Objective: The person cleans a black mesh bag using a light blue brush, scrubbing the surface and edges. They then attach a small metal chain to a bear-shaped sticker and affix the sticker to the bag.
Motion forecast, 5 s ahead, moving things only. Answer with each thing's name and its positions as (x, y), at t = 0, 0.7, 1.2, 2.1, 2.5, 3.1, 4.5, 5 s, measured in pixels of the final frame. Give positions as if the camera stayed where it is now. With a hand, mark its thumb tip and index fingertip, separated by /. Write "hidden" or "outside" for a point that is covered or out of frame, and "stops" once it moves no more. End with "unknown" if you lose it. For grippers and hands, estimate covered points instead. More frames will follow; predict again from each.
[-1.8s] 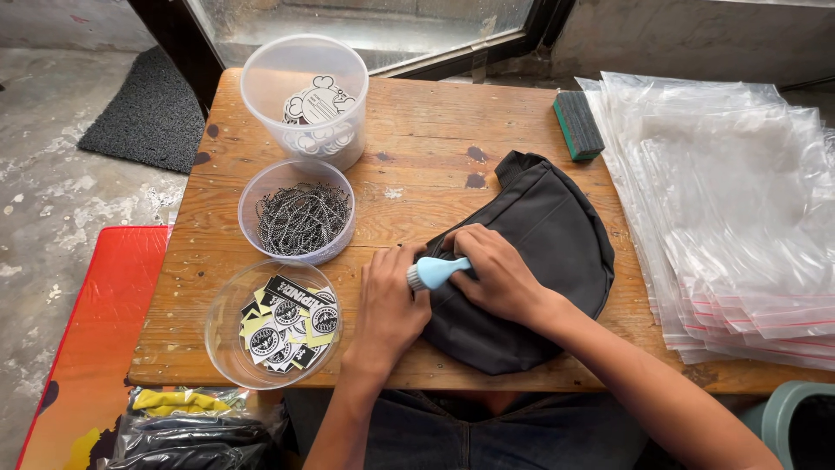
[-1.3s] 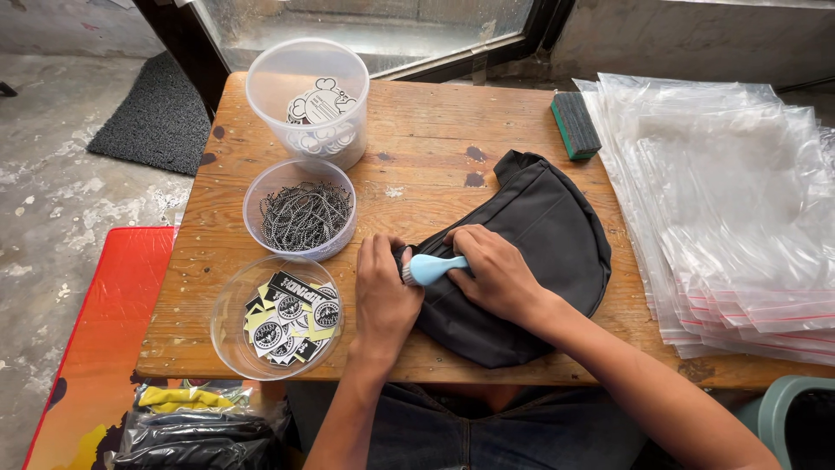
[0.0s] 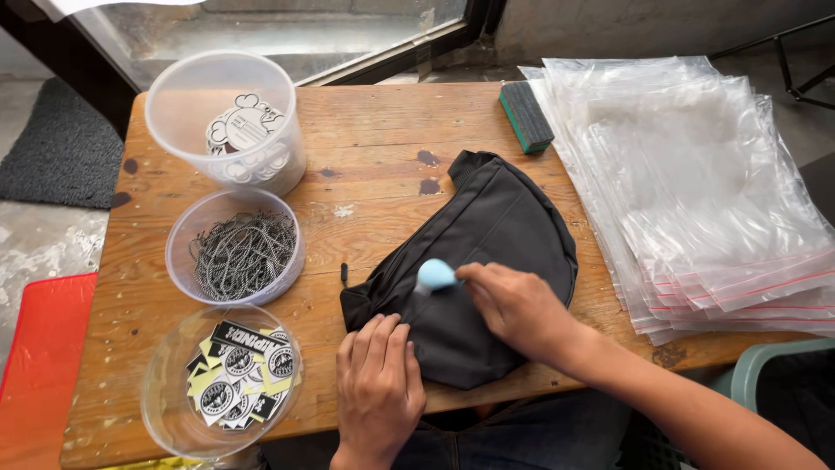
light blue brush: (446, 275) (526, 179) (513, 171) (425, 320) (474, 342) (552, 351) (516, 141) (564, 237)
left hand: (409, 344)/(407, 326) (414, 353)/(415, 334) (415, 344)/(387, 305) (420, 344)/(380, 298) (415, 343)/(388, 297) (437, 350)/(407, 308) (426, 356)/(407, 313) (423, 351)/(406, 309)
right hand: (468, 290)/(458, 275) (541, 196)/(536, 179) (537, 201)/(523, 182) (442, 332)/(431, 320) (493, 351)/(483, 343) (578, 375)/(559, 351) (524, 157)/(522, 146) (588, 269)/(573, 242)

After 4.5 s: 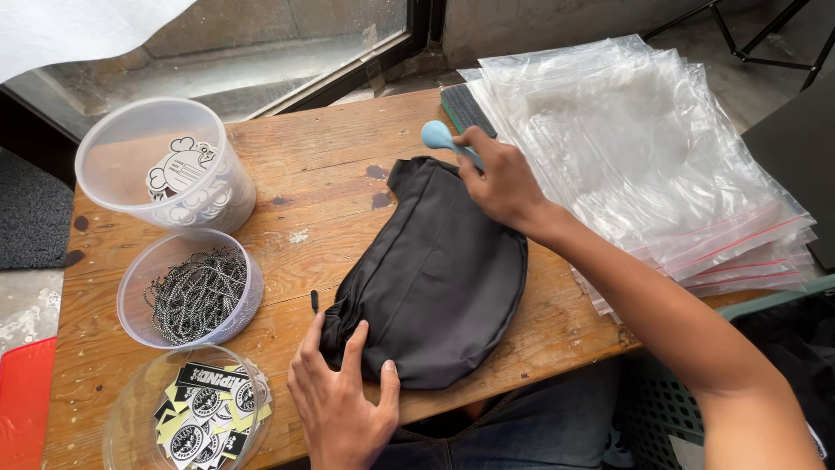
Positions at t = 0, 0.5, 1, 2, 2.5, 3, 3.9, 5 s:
black mesh bag: (436, 277) (432, 273) (432, 274) (439, 276) (434, 281) (429, 287) (441, 281) (441, 298)
light blue brush: (451, 144) (513, 229) (483, 270) (433, 324) (470, 188) (433, 240) (509, 181) (490, 173)
left hand: (390, 365)/(365, 326) (386, 362)/(363, 322) (387, 364)/(364, 324) (391, 366)/(364, 326) (386, 367)/(363, 325) (386, 370)/(363, 328) (389, 364)/(365, 324) (376, 370)/(325, 323)
right hand: (462, 158)/(458, 148) (540, 257)/(523, 233) (522, 292)/(497, 273) (470, 337)/(448, 326) (489, 212)/(473, 193) (466, 259)/(448, 246) (545, 222)/(522, 192) (483, 201)/(482, 204)

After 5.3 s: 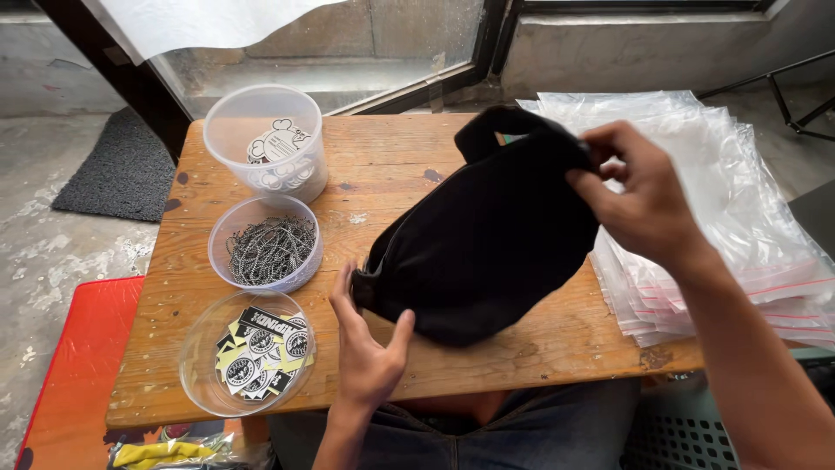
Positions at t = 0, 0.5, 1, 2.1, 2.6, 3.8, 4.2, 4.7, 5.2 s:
black mesh bag: (485, 232) (476, 257) (463, 270) stops
bear-shaped sticker tag: (280, 142) (280, 142) (280, 142) (280, 142) (280, 142) (398, 232) (462, 253) (439, 246) (429, 236)
small metal chain: hidden hidden hidden hidden (235, 79) (397, 218) (461, 228) (477, 230) (476, 199)
left hand: (408, 311)/(349, 267) (377, 310)/(357, 276) (405, 358)/(391, 310) (291, 366)/(286, 344) (291, 367)/(285, 345) (330, 355)/(324, 327) (455, 247)/(448, 224) (450, 249)/(447, 237) (432, 232)/(434, 228)
right hand: (571, 174)/(577, 152) (565, 245)/(571, 225) (566, 267)/(549, 255) (312, 226)/(318, 233) (267, 81)/(246, 88) (404, 208)/(410, 210) (462, 231)/(454, 229) (481, 234)/(490, 210) (481, 220)/(480, 205)

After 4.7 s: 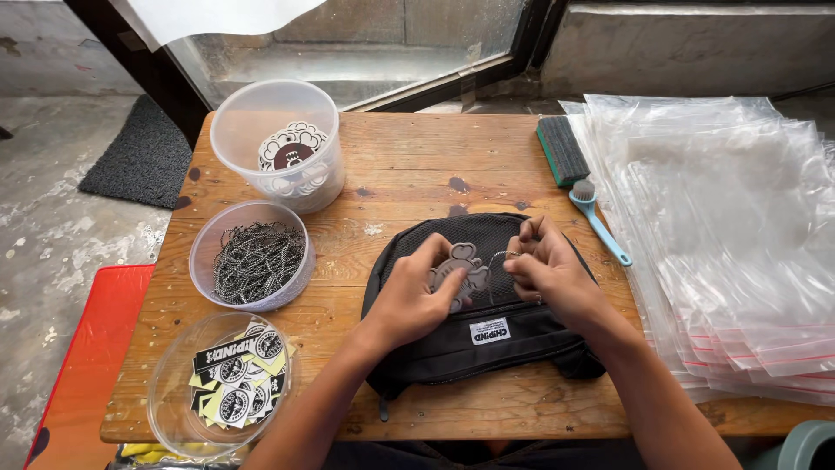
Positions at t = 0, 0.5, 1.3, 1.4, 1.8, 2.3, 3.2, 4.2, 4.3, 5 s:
small metal chain: (501, 257) (502, 224) (489, 254) (487, 256) (482, 256) (485, 253) (483, 265) (481, 271) (480, 271) hidden
left hand: (469, 281)/(466, 267) (449, 262)/(452, 257) (457, 266)/(459, 262) (458, 266)/(460, 262) (453, 265)/(456, 262) (451, 264)/(454, 259) (454, 267)/(455, 262) (466, 279)/(455, 280) stops
right hand: (506, 263)/(518, 236) (507, 249)/(507, 231) (496, 256)/(491, 254) (493, 258)/(490, 260) (492, 257)/(482, 259) (508, 251)/(493, 251) (487, 267)/(488, 262) (485, 276)/(486, 279) (484, 275)/(485, 277) (482, 272)/(487, 270)

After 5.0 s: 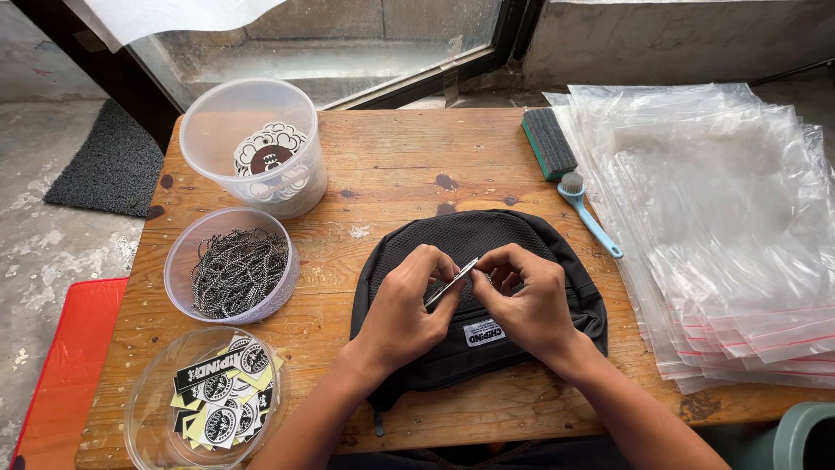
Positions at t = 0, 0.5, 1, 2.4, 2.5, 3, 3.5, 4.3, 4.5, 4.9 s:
right hand: (474, 271)/(478, 269) (476, 269)/(480, 266) (474, 269)/(481, 261) (472, 269)/(477, 253) (472, 270)/(477, 252) (481, 263)/(485, 249) (475, 259)/(473, 255) (472, 265)/(474, 267) (473, 263)/(473, 263) (469, 264)/(468, 262)

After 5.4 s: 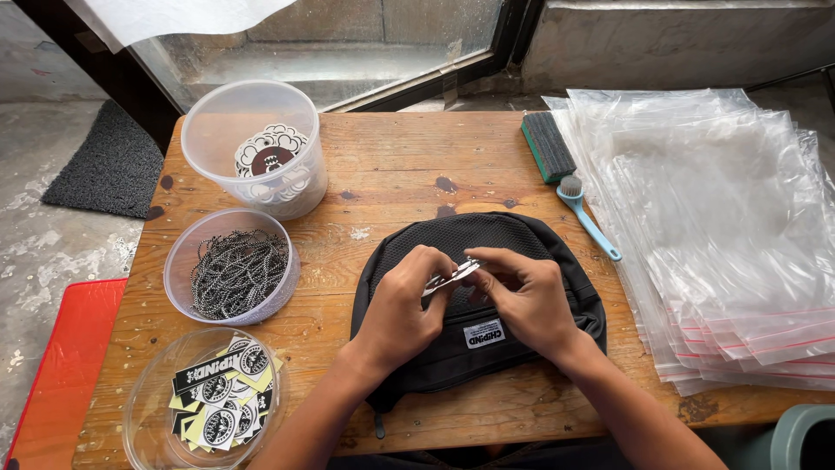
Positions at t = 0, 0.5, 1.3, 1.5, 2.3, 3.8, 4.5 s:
bear-shaped sticker tag: (450, 275) (445, 279) (368, 314) (332, 361) stops
small metal chain: (478, 265) (483, 270) (451, 321) (443, 330) (402, 355) (364, 395) (358, 397)
left hand: (455, 281)/(446, 282) (452, 278)/(446, 283) (395, 336)/(406, 298) (392, 405)/(383, 365) (360, 423)/(371, 419) (360, 406)/(360, 390) (362, 406)/(359, 394)
right hand: (472, 270)/(465, 255) (487, 259)/(475, 255) (431, 321)/(423, 324) (424, 336)/(418, 328) (390, 388)/(384, 386) (373, 389)/(365, 387) (371, 387)/(364, 390)

